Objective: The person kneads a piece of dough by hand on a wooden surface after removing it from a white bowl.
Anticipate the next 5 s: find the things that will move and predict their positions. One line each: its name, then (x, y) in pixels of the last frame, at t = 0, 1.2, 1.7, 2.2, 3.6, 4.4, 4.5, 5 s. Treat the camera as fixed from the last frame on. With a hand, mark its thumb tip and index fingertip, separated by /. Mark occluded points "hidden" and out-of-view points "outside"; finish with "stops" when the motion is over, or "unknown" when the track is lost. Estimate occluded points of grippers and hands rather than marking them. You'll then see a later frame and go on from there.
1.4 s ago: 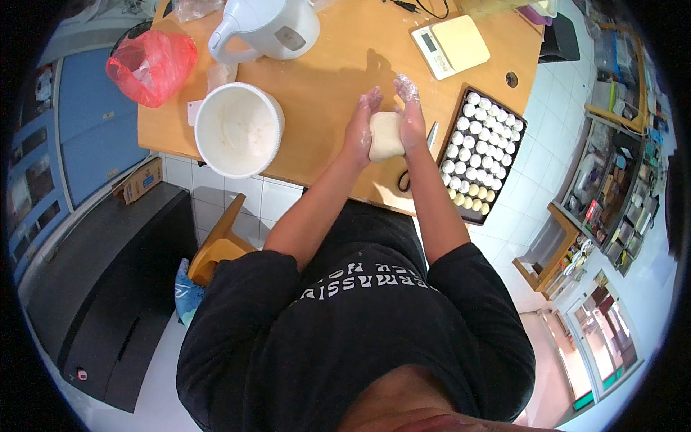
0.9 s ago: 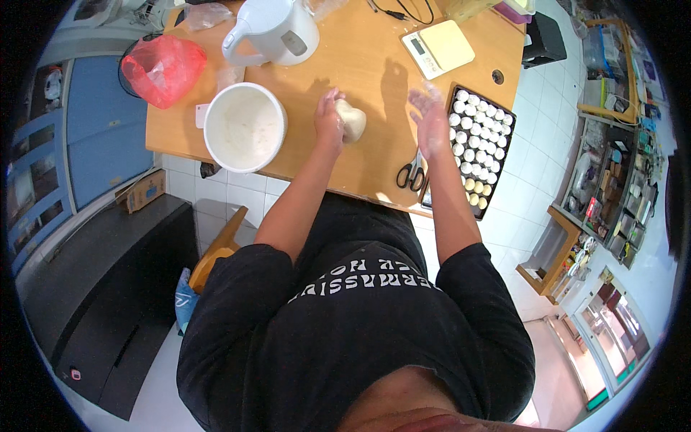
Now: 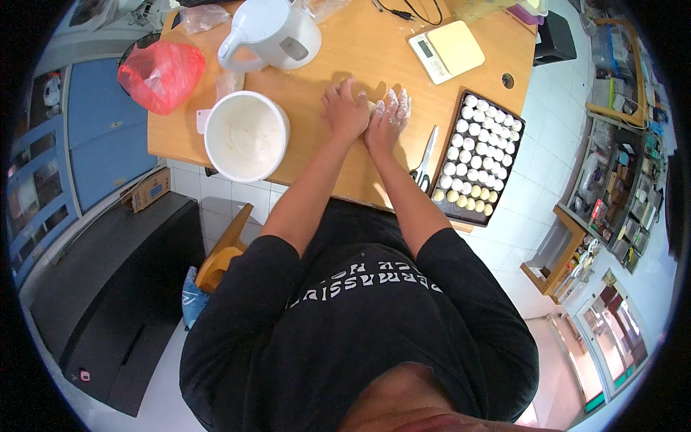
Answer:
lump of pale dough: (369, 109) (369, 102) (363, 142) (362, 133) (364, 146) (376, 143) (359, 141) (303, 136)
left hand: (360, 94)/(354, 86) (354, 89)/(356, 84) (340, 144)/(333, 129) (356, 128)/(348, 108) (337, 114)/(354, 113) (325, 127)/(381, 109) (293, 127)/(358, 99) (304, 151)/(296, 103)
right hand: (378, 105)/(391, 91) (380, 101)/(383, 80) (371, 171)/(366, 160) (372, 122)/(384, 105) (373, 141)/(377, 127) (376, 176)/(401, 141) (354, 194)/(368, 155) (375, 159)/(379, 132)

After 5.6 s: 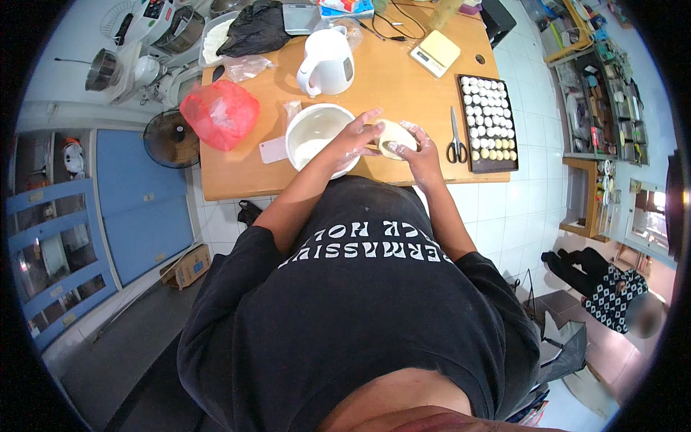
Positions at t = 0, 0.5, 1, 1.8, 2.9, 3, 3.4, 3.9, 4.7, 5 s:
lump of pale dough: (395, 139) (395, 136) (417, 128) (438, 101) (420, 125) (417, 127) (391, 127) (362, 127) (419, 131) (406, 142)
left hand: (382, 125)/(379, 113) (394, 136)/(389, 120) (408, 127)/(402, 116) (422, 108)/(435, 98) (444, 134)/(423, 83) (444, 142)/(422, 85) (412, 138)/(388, 85) (358, 115)/(361, 112) (410, 125)/(399, 121) (398, 144)/(385, 142)
right hand: (395, 144)/(401, 124) (403, 145)/(407, 131) (424, 132)/(424, 121) (452, 130)/(446, 107) (423, 101)/(396, 102) (421, 98)/(390, 98) (395, 111)/(373, 110) (416, 118)/(393, 102) (425, 132)/(424, 121) (414, 145)/(416, 127)

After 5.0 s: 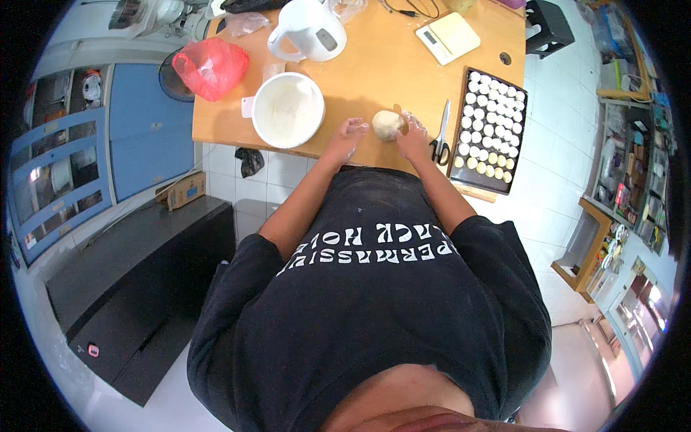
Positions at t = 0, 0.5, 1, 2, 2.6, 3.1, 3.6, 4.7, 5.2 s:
lump of pale dough: (387, 124) (383, 123) (382, 124) (380, 126) (345, 117) (378, 119) (384, 124) (383, 128) (381, 132)
white plastic dough scraper: (247, 107) (247, 107) (247, 107) (256, 109) (233, 96) (428, 129) (437, 146) (421, 140) (389, 124)
left hand: (365, 126)/(358, 120) (373, 142)/(370, 133) (286, 159)/(285, 159) (261, 117)/(261, 98) (256, 105)/(262, 92) (371, 125)/(381, 101) (390, 137)/(386, 111) (382, 140)/(379, 113) (381, 147)/(382, 121)
right hand: (392, 130)/(402, 111) (388, 135)/(385, 128) (387, 130)/(388, 111) (373, 130)/(391, 117) (349, 106)/(355, 93) (438, 132)/(439, 128) (444, 149)/(451, 139) (422, 150)/(426, 145) (399, 143)/(405, 127)

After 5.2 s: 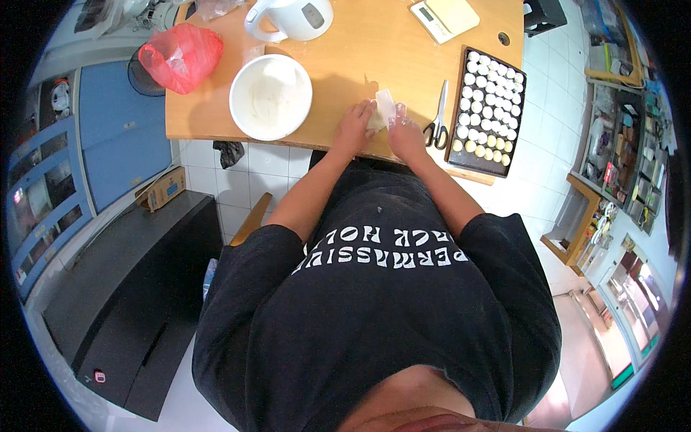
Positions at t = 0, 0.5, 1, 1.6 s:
lump of pale dough: (374, 116) (373, 107) (373, 111) (359, 111)
white plastic dough scraper: (385, 108) (370, 95) (383, 107) (401, 121)
left hand: (373, 132)/(374, 104) (369, 128)/(370, 101) (372, 127)/(369, 102) (363, 121)/(352, 95)
right hand: (393, 127)/(398, 110) (379, 114)/(378, 102) (387, 125)/(388, 105) (398, 137)/(407, 119)

